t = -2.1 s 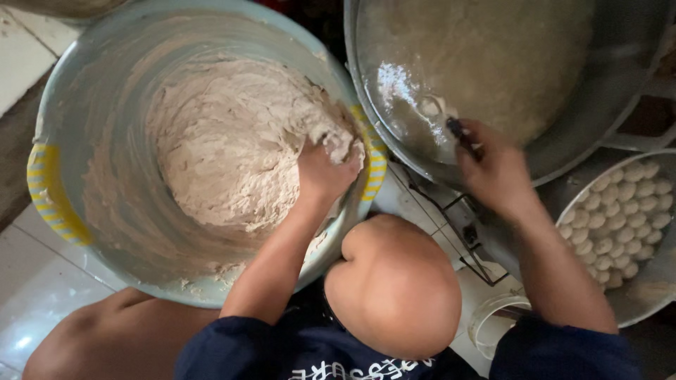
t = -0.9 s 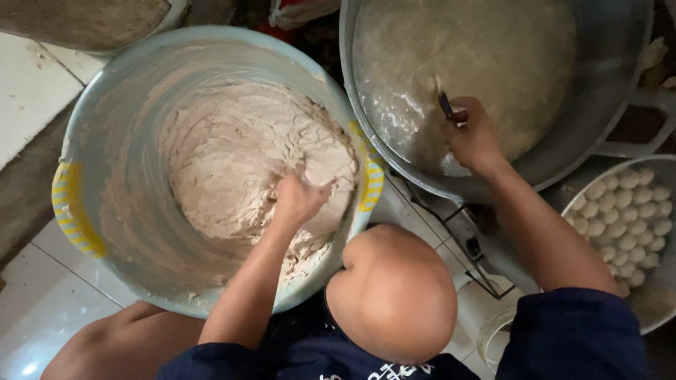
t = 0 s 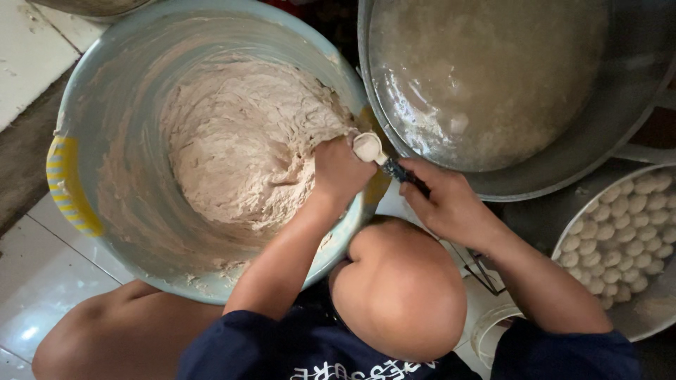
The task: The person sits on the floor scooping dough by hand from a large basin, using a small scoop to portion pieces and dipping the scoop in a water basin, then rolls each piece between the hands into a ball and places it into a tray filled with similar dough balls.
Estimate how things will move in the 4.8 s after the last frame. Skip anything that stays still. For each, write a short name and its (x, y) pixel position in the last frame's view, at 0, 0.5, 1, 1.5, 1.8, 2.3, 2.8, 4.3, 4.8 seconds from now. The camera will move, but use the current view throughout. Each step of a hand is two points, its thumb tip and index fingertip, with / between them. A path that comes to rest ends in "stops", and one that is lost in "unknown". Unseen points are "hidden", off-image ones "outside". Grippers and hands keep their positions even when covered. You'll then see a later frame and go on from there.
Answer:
small scoop with black handle: (388, 164) (458, 112) (386, 157) (447, 73) (456, 50) (390, 146) (447, 106) (470, 130) (407, 168)
left hand: (374, 151)/(364, 142) (362, 140)/(358, 128) (371, 147)/(363, 136) (340, 136)/(320, 117) (345, 135)/(346, 131) (368, 140)/(355, 132) (364, 135)/(344, 131) (344, 184)/(337, 167) (380, 163)/(364, 150)
right hand: (408, 188)/(400, 165) (465, 134)/(469, 107) (404, 178)/(394, 150) (452, 96)/(451, 68) (463, 76)/(470, 55) (405, 168)/(401, 142) (458, 131)/(456, 96) (484, 149)/(489, 124) (426, 193)/(423, 169)

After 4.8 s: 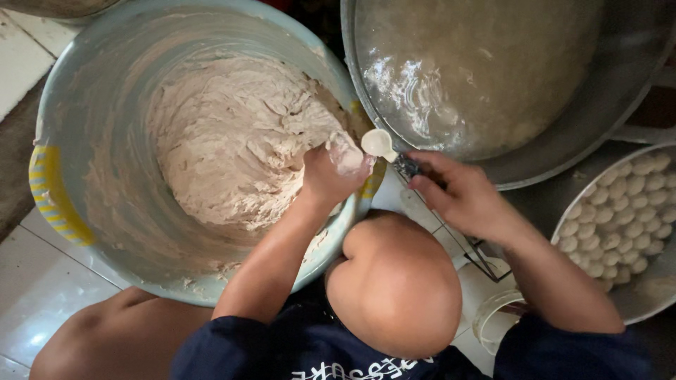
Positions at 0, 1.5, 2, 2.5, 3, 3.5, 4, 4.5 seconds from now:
small scoop with black handle: (397, 159) (392, 159) (464, 107) (408, 154) (396, 156) (434, 122) (375, 159) (447, 51)
left hand: (370, 155)/(354, 144) (351, 152)/(318, 128) (349, 156)/(333, 136) (370, 150)/(356, 146) (363, 153)/(349, 138) (360, 139)/(350, 138) (358, 155)/(341, 145) (339, 213)/(298, 209)
right hand: (417, 184)/(413, 160) (407, 182)/(400, 159) (473, 134)/(481, 105) (422, 178)/(422, 160) (417, 179)/(407, 152) (438, 151)/(439, 126) (396, 179)/(383, 158) (447, 73)/(457, 47)

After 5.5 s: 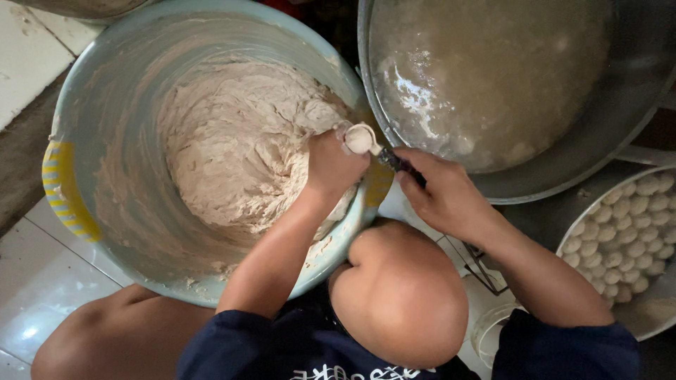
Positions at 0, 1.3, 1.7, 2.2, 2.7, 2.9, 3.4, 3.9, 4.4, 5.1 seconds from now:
small scoop with black handle: (382, 154) (419, 132) (479, 114) (390, 157) (367, 185) (409, 141) (378, 159) (418, 102) (395, 153) (470, 124)
left hand: (365, 140)/(359, 139) (290, 114)/(265, 120) (330, 91)/(315, 67) (366, 148)/(349, 142) (348, 134)/(340, 130) (342, 136)/(328, 129) (361, 152)/(351, 139) (354, 154)/(333, 132) (367, 147)/(351, 148) (339, 206)/(332, 179)
right hand: (402, 176)/(396, 151) (435, 154)/(432, 127) (488, 135)/(493, 110) (408, 179)/(405, 156) (395, 197)/(385, 172) (421, 165)/(420, 135) (397, 180)/(391, 152) (428, 135)/(426, 101) (413, 176)/(410, 152) (476, 161)/(480, 130)

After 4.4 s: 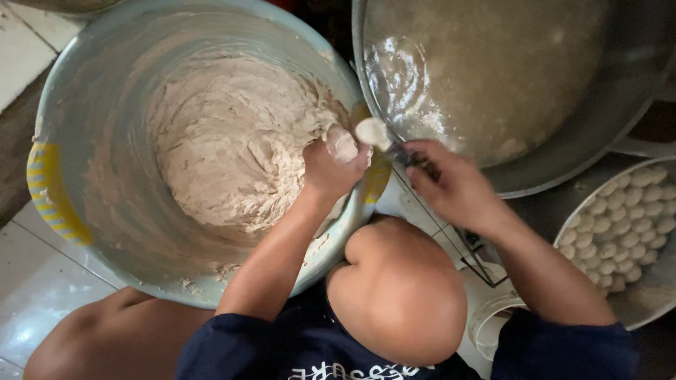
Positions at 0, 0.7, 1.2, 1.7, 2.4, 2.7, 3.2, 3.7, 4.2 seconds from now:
small scoop with black handle: (393, 149) (467, 119) (506, 116) (516, 113) (490, 120) (499, 125) (437, 155) (390, 183) (450, 141)
left hand: (364, 143)/(348, 145) (337, 204)/(329, 176) (381, 215)/(390, 209) (170, 138)/(165, 140) (278, 225)/(280, 218) (334, 159)/(296, 156) (372, 155)/(359, 154) (365, 173)/(355, 160) (360, 147)/(353, 146)
right hand: (411, 172)/(408, 148) (473, 156)/(476, 124) (508, 144)/(516, 115) (521, 142)/(526, 118) (497, 147)/(504, 123) (494, 163)/(513, 129) (451, 184)/(452, 164) (410, 207)/(396, 182) (455, 166)/(457, 138)

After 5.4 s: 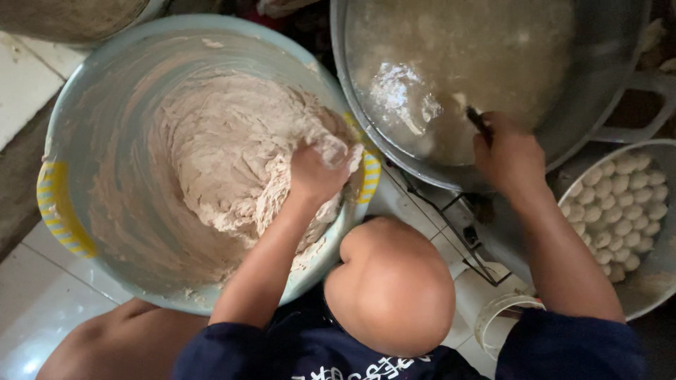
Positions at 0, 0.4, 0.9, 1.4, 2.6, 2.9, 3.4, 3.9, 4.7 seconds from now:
small scoop with black handle: (471, 114) (389, 156) (408, 148) (411, 145) (423, 86) (390, 153) (379, 165) (463, 117) (505, 127)
left hand: (353, 151)/(343, 150) (361, 150)/(348, 142) (344, 145)/(324, 137) (353, 143)/(344, 148) (345, 148)/(342, 142) (359, 149)/(349, 150) (348, 164)/(339, 144) (351, 144)/(337, 137) (191, 191)/(185, 184)
right hand: (481, 138)/(487, 117) (406, 181)/(400, 160) (422, 172)/(415, 145) (425, 167)/(420, 145) (431, 114)/(439, 93) (407, 173)/(400, 162) (401, 183)/(388, 168) (467, 140)/(470, 119) (509, 152)/(514, 127)

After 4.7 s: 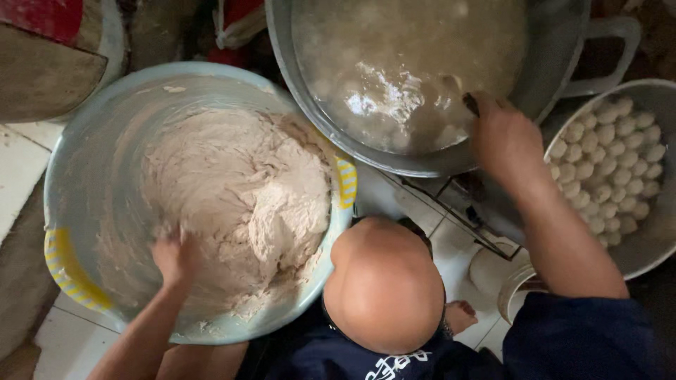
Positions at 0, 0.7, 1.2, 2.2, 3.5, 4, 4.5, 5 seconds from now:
small scoop with black handle: (467, 100) (436, 108) (361, 159) (362, 155) (370, 151) (361, 157) (396, 121) (339, 176)
left hand: (190, 225)/(184, 219) (313, 207)/(304, 189) (337, 161)/(323, 153) (332, 157)/(326, 157) (331, 151)/(320, 146) (328, 157)/(317, 151) (327, 153)/(317, 145) (326, 167)/(316, 163)
right hand: (476, 124)/(476, 99) (453, 128)/(452, 111) (383, 178)/(373, 157) (380, 173)/(373, 149) (392, 167)/(385, 151) (382, 171)/(372, 156) (404, 141)/(403, 120) (357, 189)/(343, 170)

